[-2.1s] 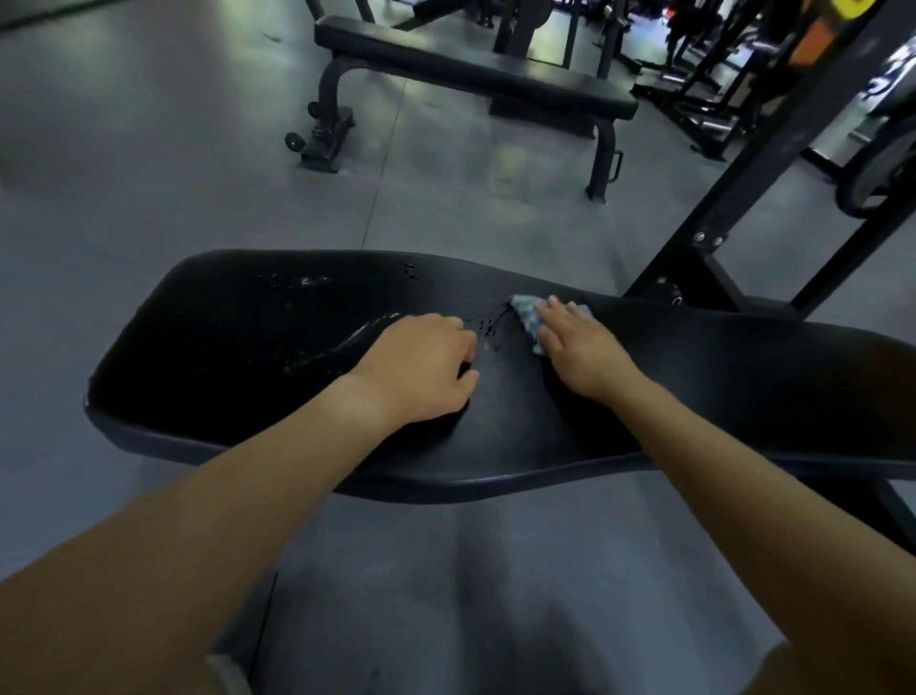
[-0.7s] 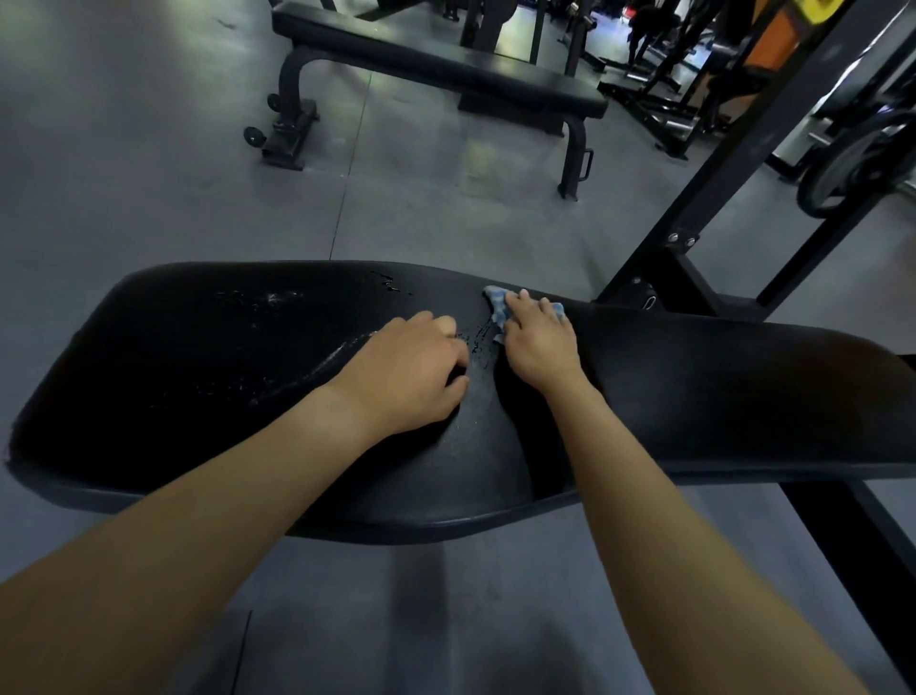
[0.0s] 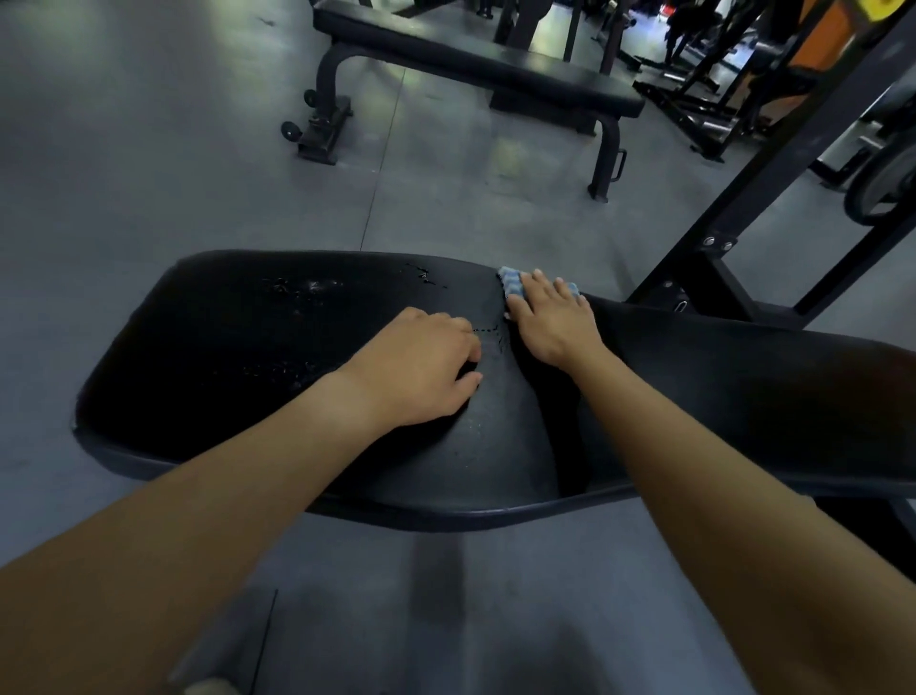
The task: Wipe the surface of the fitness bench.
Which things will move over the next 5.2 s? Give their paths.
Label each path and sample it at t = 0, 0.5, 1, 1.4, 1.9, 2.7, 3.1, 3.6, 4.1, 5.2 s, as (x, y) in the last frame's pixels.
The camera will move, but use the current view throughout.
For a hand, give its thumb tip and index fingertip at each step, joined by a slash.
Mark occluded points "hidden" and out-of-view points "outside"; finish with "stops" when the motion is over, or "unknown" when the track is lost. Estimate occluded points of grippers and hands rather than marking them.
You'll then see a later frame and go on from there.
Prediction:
blue and white cleaning cloth: (527, 285) (510, 308) (499, 334) (485, 327) (510, 285) (490, 350) (491, 339) (490, 375) (532, 406) (562, 377)
left hand: (487, 366)/(481, 353) (480, 368)/(475, 360) (479, 368)/(473, 360) (477, 371)/(473, 358) (470, 371)/(475, 355) (464, 385)/(463, 376) (464, 433)/(462, 409) (500, 524)/(473, 452) (475, 533)/(478, 449) (501, 502)/(471, 474)
right hand: (517, 297)/(528, 274) (515, 324)/(510, 293) (505, 357)/(497, 318) (489, 350)/(484, 310) (508, 298)/(510, 274) (500, 367)/(487, 330) (493, 360)/(488, 322) (495, 399)/(484, 356) (537, 434)/(528, 387) (565, 397)/(560, 361)

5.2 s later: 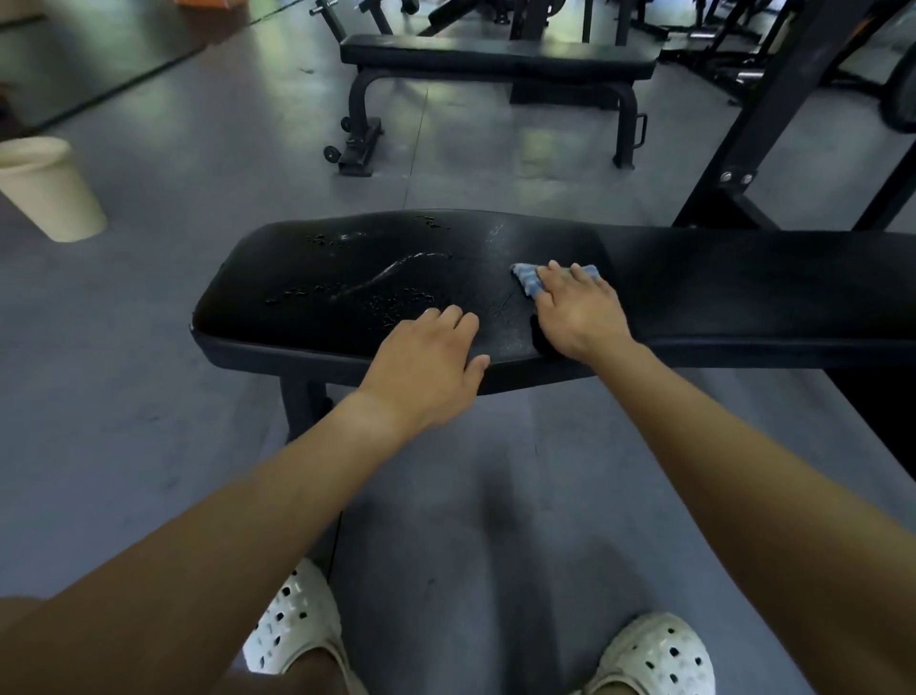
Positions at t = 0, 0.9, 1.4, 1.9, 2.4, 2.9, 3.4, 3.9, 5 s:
blue and white cleaning cloth: (544, 278) (543, 334) (550, 343) (552, 329) (525, 351) (487, 359) (445, 356) (416, 313) (428, 317)
left hand: (483, 353)/(461, 340) (471, 376)/(465, 329) (472, 376)/(465, 331) (405, 368)/(390, 344) (399, 369)/(388, 356) (404, 379)/(389, 359) (401, 377)/(394, 347) (358, 347)/(352, 333) (338, 366)/(347, 331)
right hand: (544, 290)/(544, 268) (544, 380)/(544, 324) (542, 385)/(549, 326) (549, 353)/(549, 319) (543, 381)/(532, 326) (519, 387)/(495, 334) (450, 381)/(446, 335) (409, 319)/(426, 285) (451, 326)/(431, 307)

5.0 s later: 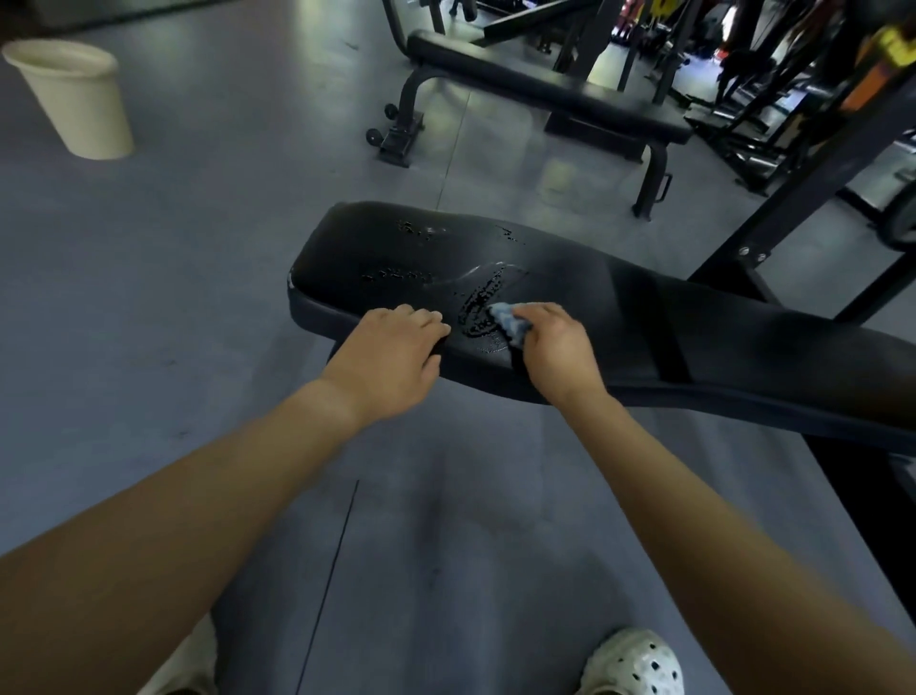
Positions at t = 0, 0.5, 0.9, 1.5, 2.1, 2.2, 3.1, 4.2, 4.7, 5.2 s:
blue and white cleaning cloth: (512, 324) (517, 323) (471, 340) (488, 334) (512, 304) (523, 283) (533, 249) (517, 234) (491, 235) (463, 255)
left hand: (439, 352)/(445, 322) (405, 362)/(416, 318) (414, 365)/(418, 323) (459, 339)/(459, 321) (493, 313)/(495, 300) (493, 311)/(496, 302) (484, 305)/(493, 303) (486, 297)/(492, 304) (450, 273)/(453, 266) (438, 267)/(435, 258)
right hand: (535, 336)/(515, 315) (527, 326)/(520, 311) (487, 348)/(473, 316) (495, 333)/(476, 308) (521, 310)/(509, 283) (533, 290)/(524, 266) (544, 265)/(535, 253) (530, 247)/(522, 228) (510, 247)/(498, 224) (486, 263)/(464, 242)

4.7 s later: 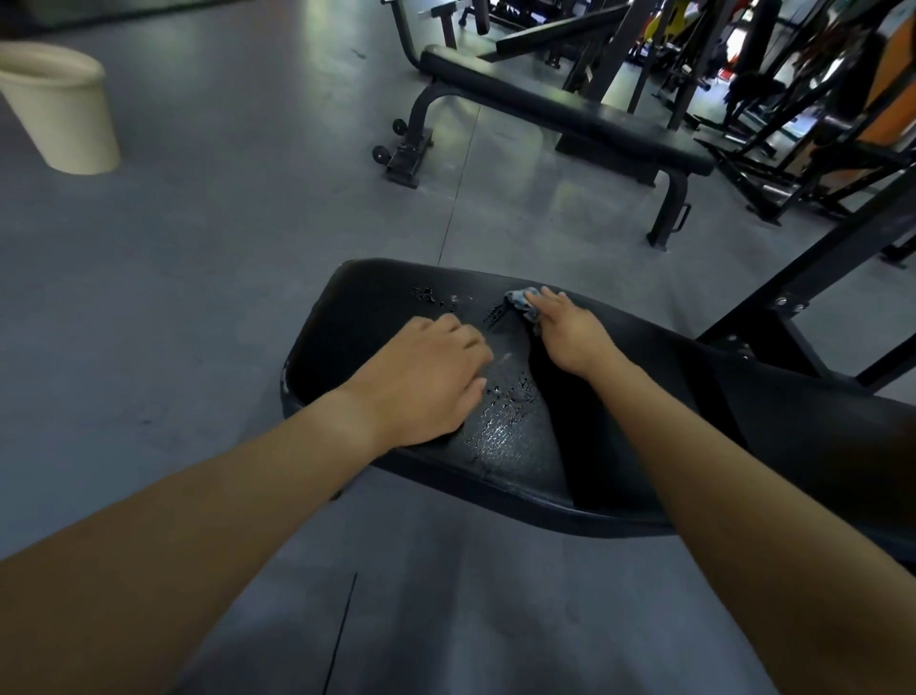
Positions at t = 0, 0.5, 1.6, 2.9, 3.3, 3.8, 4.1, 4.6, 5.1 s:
blue and white cleaning cloth: (524, 304) (492, 333) (513, 308) (494, 333) (472, 354) (438, 417) (504, 384) (571, 436) (524, 449)
left hand: (485, 376)/(486, 358) (470, 367)/(463, 346) (499, 348)/(491, 350) (428, 409)/(420, 356) (421, 429)/(410, 380) (420, 437)/(409, 384) (431, 463)/(424, 406) (457, 474)/(424, 434) (463, 474)/(428, 436)
right hand: (546, 321)/(531, 290) (522, 346)/(494, 316) (539, 323)/(520, 295) (518, 344)/(495, 317) (499, 364)/(476, 337) (456, 436)/(433, 395) (514, 404)/(507, 372) (571, 453)/(576, 419) (528, 467)/(524, 433)

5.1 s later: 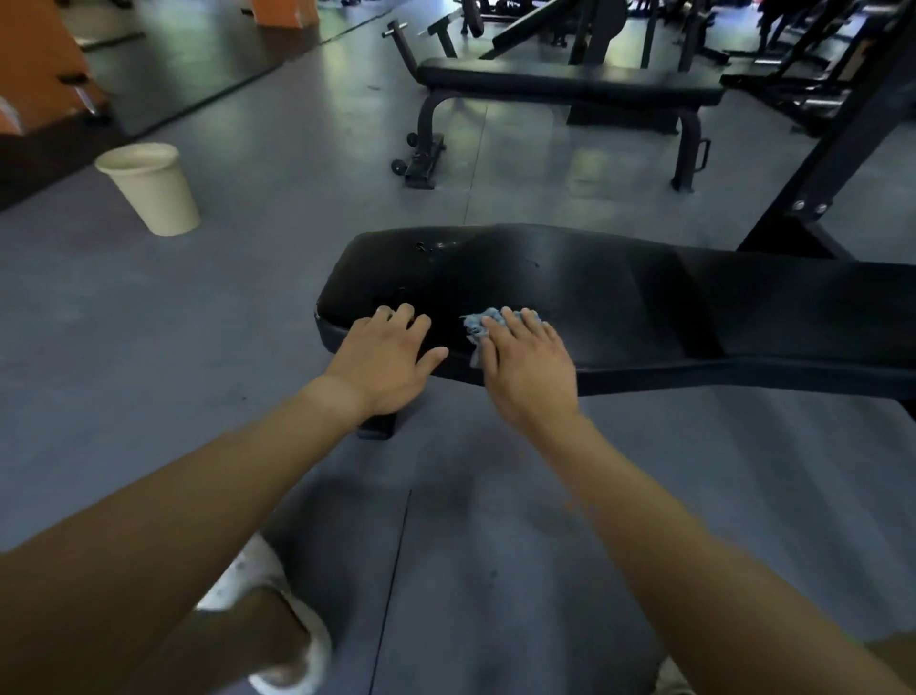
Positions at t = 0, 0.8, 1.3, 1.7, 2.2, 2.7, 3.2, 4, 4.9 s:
blue and white cleaning cloth: (491, 330) (473, 248) (390, 289) (416, 285) (382, 293) (309, 298) (327, 299) (382, 269) (396, 319)
left hand: (441, 347)/(419, 332) (372, 261)/(384, 270) (364, 271)/(383, 268) (331, 287)/(353, 276) (315, 293)/(339, 280) (308, 292)/(338, 276) (306, 294)/(333, 277) (312, 279)/(327, 283) (351, 328)/(373, 316)
right hand: (490, 338)/(493, 322) (473, 256)/(479, 240) (381, 304)/(398, 287) (404, 290)/(427, 274) (385, 311)/(385, 292) (317, 322)/(313, 298) (332, 326)/(323, 297) (381, 275)/(388, 258) (386, 354)/(399, 311)

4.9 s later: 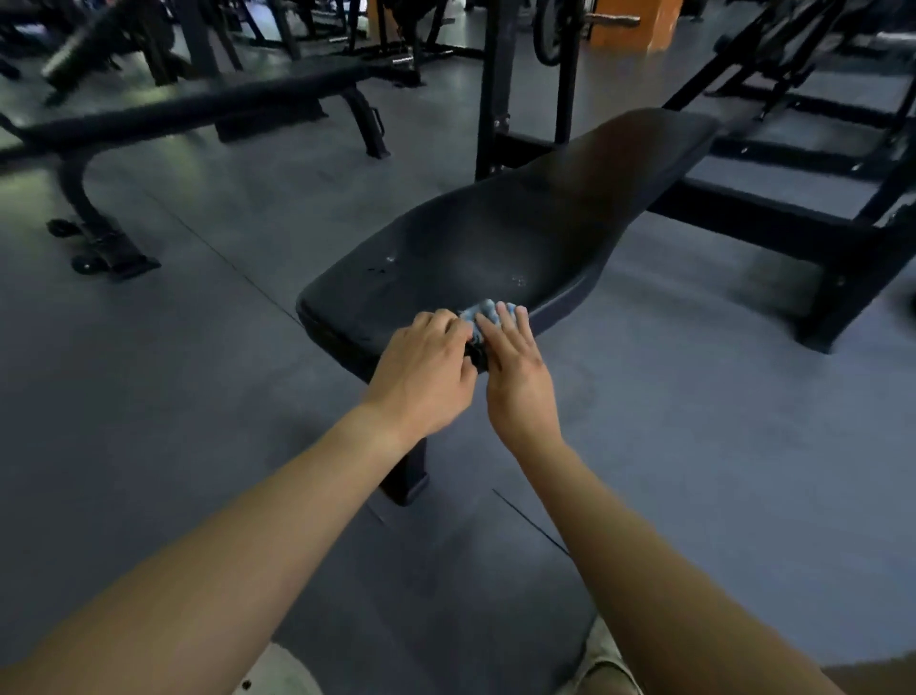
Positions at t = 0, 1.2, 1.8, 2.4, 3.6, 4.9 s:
blue and white cleaning cloth: (485, 318) (582, 282) (568, 287) (512, 321) (370, 301) (402, 246)
left hand: (467, 353)/(465, 332) (495, 334)/(475, 326) (477, 316)/(459, 329) (437, 330)/(456, 332) (306, 312)/(315, 303) (331, 254)/(330, 258)
right hand: (502, 352)/(482, 310) (579, 279)/(598, 277) (561, 292)/(585, 287) (502, 324)/(540, 314) (355, 321)/(369, 285) (399, 261)/(404, 247)

